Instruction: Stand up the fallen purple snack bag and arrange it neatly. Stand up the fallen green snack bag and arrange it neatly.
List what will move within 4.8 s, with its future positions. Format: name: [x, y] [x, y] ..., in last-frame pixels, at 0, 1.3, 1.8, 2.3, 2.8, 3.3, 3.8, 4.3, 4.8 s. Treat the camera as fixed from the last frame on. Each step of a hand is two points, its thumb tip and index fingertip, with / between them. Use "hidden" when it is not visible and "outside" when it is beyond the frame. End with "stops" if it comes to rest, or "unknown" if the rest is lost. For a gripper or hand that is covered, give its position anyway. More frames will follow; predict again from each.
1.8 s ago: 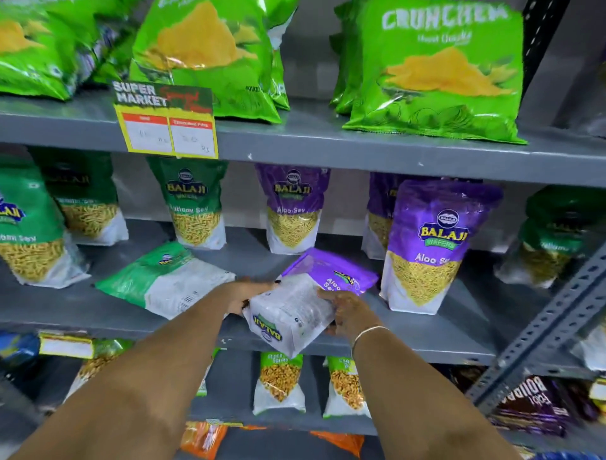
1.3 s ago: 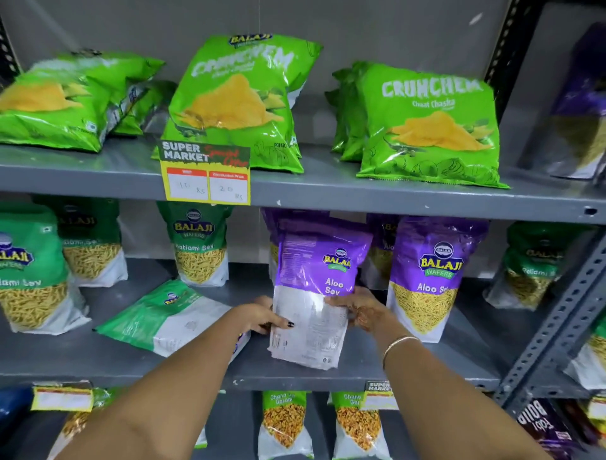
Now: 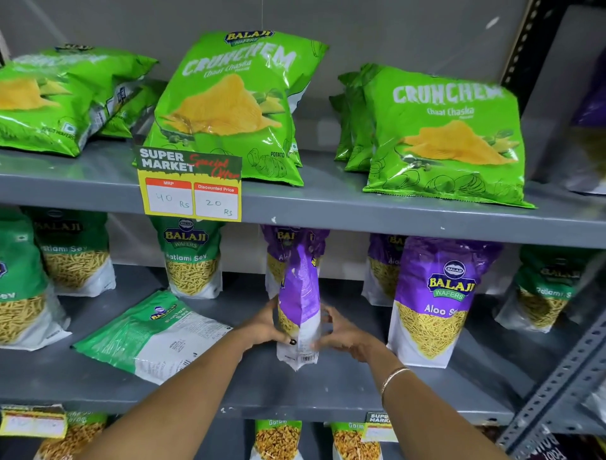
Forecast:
purple Aloo Sev snack bag: [299, 299] [303, 293] [320, 290] stops
green Ratlami Sev snack bag: [154, 339] [154, 339] [170, 345] [167, 343] [144, 339] [155, 287] [172, 284] [168, 293] [161, 290]
left hand: [289, 344]/[286, 303] [293, 325]/[268, 302] [143, 317]/[99, 317] [126, 339]/[124, 343] [113, 314]/[109, 316] [123, 264]/[117, 250] [132, 305]/[141, 301] [137, 325]/[137, 305] [145, 323]/[147, 294]
right hand: [312, 349]/[315, 313] [317, 331]/[317, 318] [225, 336]/[231, 343] [202, 325]/[237, 309] [175, 359]/[185, 355] [151, 343]/[193, 316] [161, 333]/[194, 319] [162, 348]/[186, 318] [155, 348]/[186, 315]

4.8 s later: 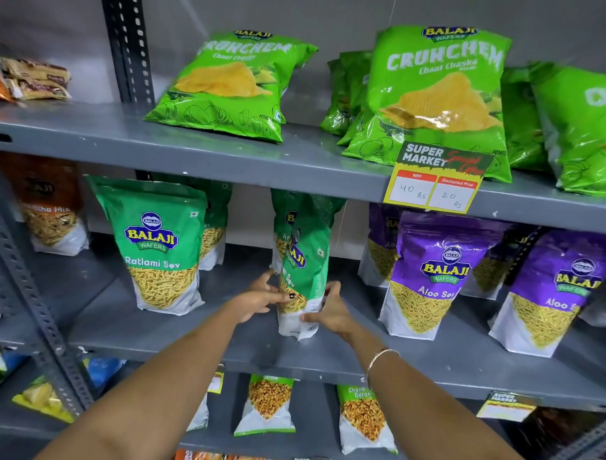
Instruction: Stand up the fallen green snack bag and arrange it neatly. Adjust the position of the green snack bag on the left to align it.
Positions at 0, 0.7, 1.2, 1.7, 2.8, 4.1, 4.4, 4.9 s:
green Ratlami Sev snack bag: [305, 269] [314, 265] [310, 263] [306, 263] [306, 263] [305, 280] [304, 286] [304, 287]
green Ratlami Sev snack bag: [156, 246] [156, 246] [156, 246] [165, 247] [158, 269] [135, 271] stops
left hand: [291, 298]/[277, 272] [292, 292]/[280, 277] [277, 297]/[263, 290] [141, 296]/[124, 284] [126, 326]/[121, 302] [286, 333]/[265, 310] [282, 340]/[265, 314] [274, 358]/[248, 337]
right hand: [300, 321]/[321, 293] [312, 313]/[324, 287] [309, 310]/[322, 311] [187, 296]/[218, 284] [149, 326]/[180, 297] [309, 328]/[317, 306] [306, 334]/[318, 313] [328, 340]/[348, 321]

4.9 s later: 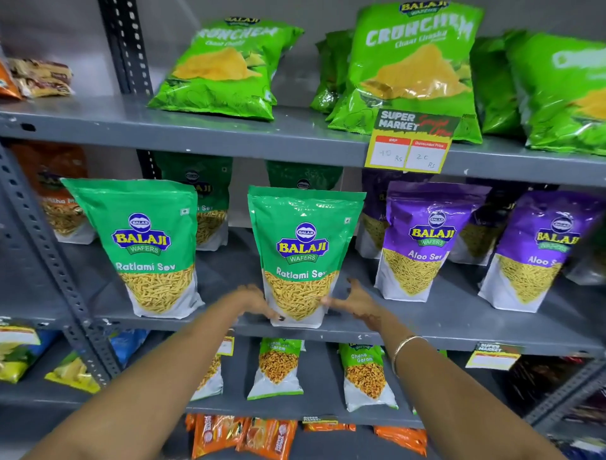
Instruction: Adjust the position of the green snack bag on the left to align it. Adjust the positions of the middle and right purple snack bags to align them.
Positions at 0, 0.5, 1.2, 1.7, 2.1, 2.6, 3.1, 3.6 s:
purple Aloo Sev snack bag: [423, 243] [415, 247] [430, 262] [438, 266] stops
green Ratlami Sev snack bag: [302, 256] [287, 257] stops
purple Aloo Sev snack bag: [538, 251] [538, 251] [538, 251] [538, 251] [538, 251] [529, 250] [520, 251] [541, 271]
left hand: [278, 320]/[254, 304] [394, 283]/[367, 266] [419, 311]/[386, 290] [424, 314]/[393, 295] [417, 322]/[381, 296] [517, 306]/[497, 299] [536, 286]/[487, 275] [554, 309]/[513, 296]
right hand: [326, 301]/[345, 286] [433, 281]/[442, 268] [441, 303]/[437, 285] [449, 306]/[445, 288] [451, 304]/[458, 285] [547, 293]/[563, 289] [542, 284]/[526, 268] [567, 310]/[550, 288]

